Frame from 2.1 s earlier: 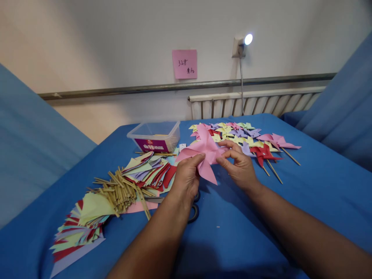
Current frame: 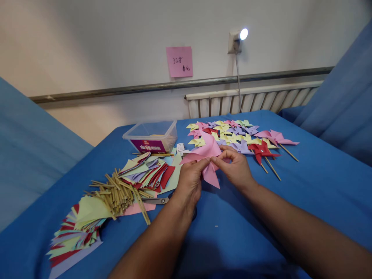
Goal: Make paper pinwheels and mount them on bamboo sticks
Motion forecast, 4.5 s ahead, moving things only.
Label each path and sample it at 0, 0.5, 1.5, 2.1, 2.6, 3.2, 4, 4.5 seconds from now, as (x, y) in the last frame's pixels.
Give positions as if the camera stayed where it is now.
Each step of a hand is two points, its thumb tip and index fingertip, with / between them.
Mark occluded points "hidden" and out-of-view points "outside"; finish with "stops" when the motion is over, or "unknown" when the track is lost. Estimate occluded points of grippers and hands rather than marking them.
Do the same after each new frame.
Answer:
pink paper pinwheel: (208, 156) (208, 156) (213, 158) (165, 141) (169, 141) (174, 142) stops
left hand: (212, 158)/(208, 163) (209, 159)/(205, 163) (216, 163)/(209, 165) (168, 143)/(161, 144) (171, 144)/(166, 146) (175, 145)/(170, 145) stops
right hand: (212, 158)/(216, 164) (224, 144)/(223, 145) (211, 160)/(212, 153) (210, 162)/(209, 161) (189, 163)/(189, 164) (187, 163)/(186, 162) (190, 157)/(191, 161) (189, 163)/(188, 163)

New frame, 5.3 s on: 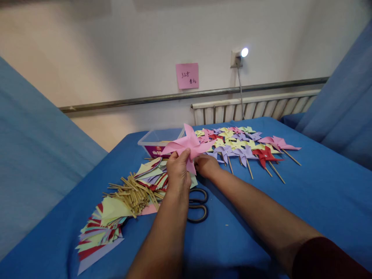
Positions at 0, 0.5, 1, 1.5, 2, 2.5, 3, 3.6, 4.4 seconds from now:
pink paper pinwheel: (189, 146) (190, 146) (189, 146) (189, 146) (189, 145) (191, 145) (195, 146) (197, 147) (200, 148)
left hand: (191, 148)/(187, 149) (192, 148)/(187, 149) (192, 148)/(187, 149) (192, 148)/(187, 148) (191, 147)/(187, 148) (193, 148)/(188, 149) (197, 149)/(191, 151) (199, 149)/(194, 152) (201, 150)/(196, 151)
right hand: (196, 165)/(193, 165) (195, 166)/(194, 168) (193, 167)/(193, 167) (196, 168)/(194, 168) (196, 163)/(194, 161) (207, 174)/(210, 176) (218, 182)/(219, 184) (217, 185)/(220, 184) (224, 184)/(224, 186)

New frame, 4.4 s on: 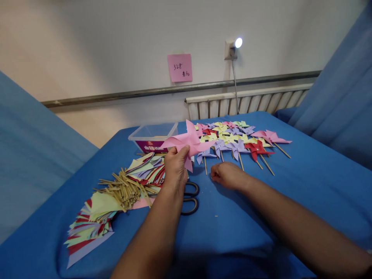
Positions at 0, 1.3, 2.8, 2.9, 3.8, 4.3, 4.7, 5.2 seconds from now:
pink paper pinwheel: (189, 143) (195, 145) (209, 151) (209, 151) (210, 149) (211, 149) (214, 151) (214, 152)
left hand: (190, 145)/(186, 147) (196, 149)/(192, 153) (214, 155)/(209, 157) (213, 156)/(209, 157) (211, 158)/(212, 156) (214, 157)/(212, 158) (213, 159)/(212, 157) (212, 160)/(212, 158)
right hand: (215, 178)/(215, 180) (214, 177)/(214, 178) (213, 156)/(216, 159) (213, 157)/(215, 159) (213, 156)/(216, 159) (214, 156)/(219, 140) (213, 157)/(214, 153) (213, 158)/(212, 155)

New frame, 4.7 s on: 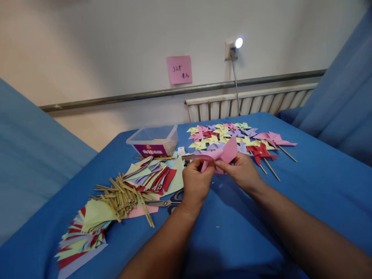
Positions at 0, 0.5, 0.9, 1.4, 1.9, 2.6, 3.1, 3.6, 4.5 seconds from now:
right hand: (214, 162)/(215, 157) (214, 164)/(213, 160) (214, 164)/(218, 168) (215, 164)/(215, 164) (215, 164)/(216, 166) (215, 164)/(218, 167) (217, 163)/(219, 164) (216, 161)/(218, 162) (213, 162)/(213, 161)

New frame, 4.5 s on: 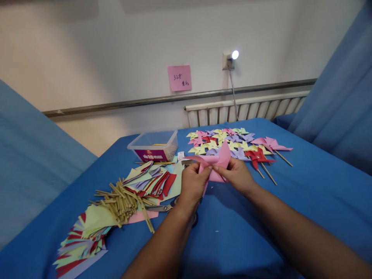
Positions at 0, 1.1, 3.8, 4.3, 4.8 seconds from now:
pink paper pinwheel: (213, 163) (220, 155) (225, 175) (202, 165) (192, 159)
bamboo stick: hidden hidden hidden (217, 168) (204, 173)
left hand: (214, 166)/(211, 168) (210, 163)/(203, 156) (222, 177)/(216, 173) (206, 166)/(204, 168) (193, 160)/(191, 165)
right hand: (213, 167)/(213, 165) (220, 158)/(221, 160) (135, 208)/(146, 207) (213, 158)/(213, 156) (201, 169)/(204, 173)

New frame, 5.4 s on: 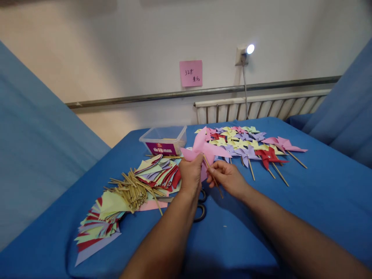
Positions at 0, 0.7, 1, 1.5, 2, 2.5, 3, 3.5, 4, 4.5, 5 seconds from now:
pink paper pinwheel: (203, 153) (205, 152) (208, 151) (210, 148) stops
bamboo stick: (213, 177) (219, 183) (219, 178) stops
left hand: (204, 155)/(200, 159) (206, 155)/(203, 160) (208, 155)/(205, 160) (213, 155)/(207, 160) stops
right hand: (207, 169)/(210, 173) (209, 166)/(212, 171) (213, 162)/(214, 168) (215, 159)/(216, 164) stops

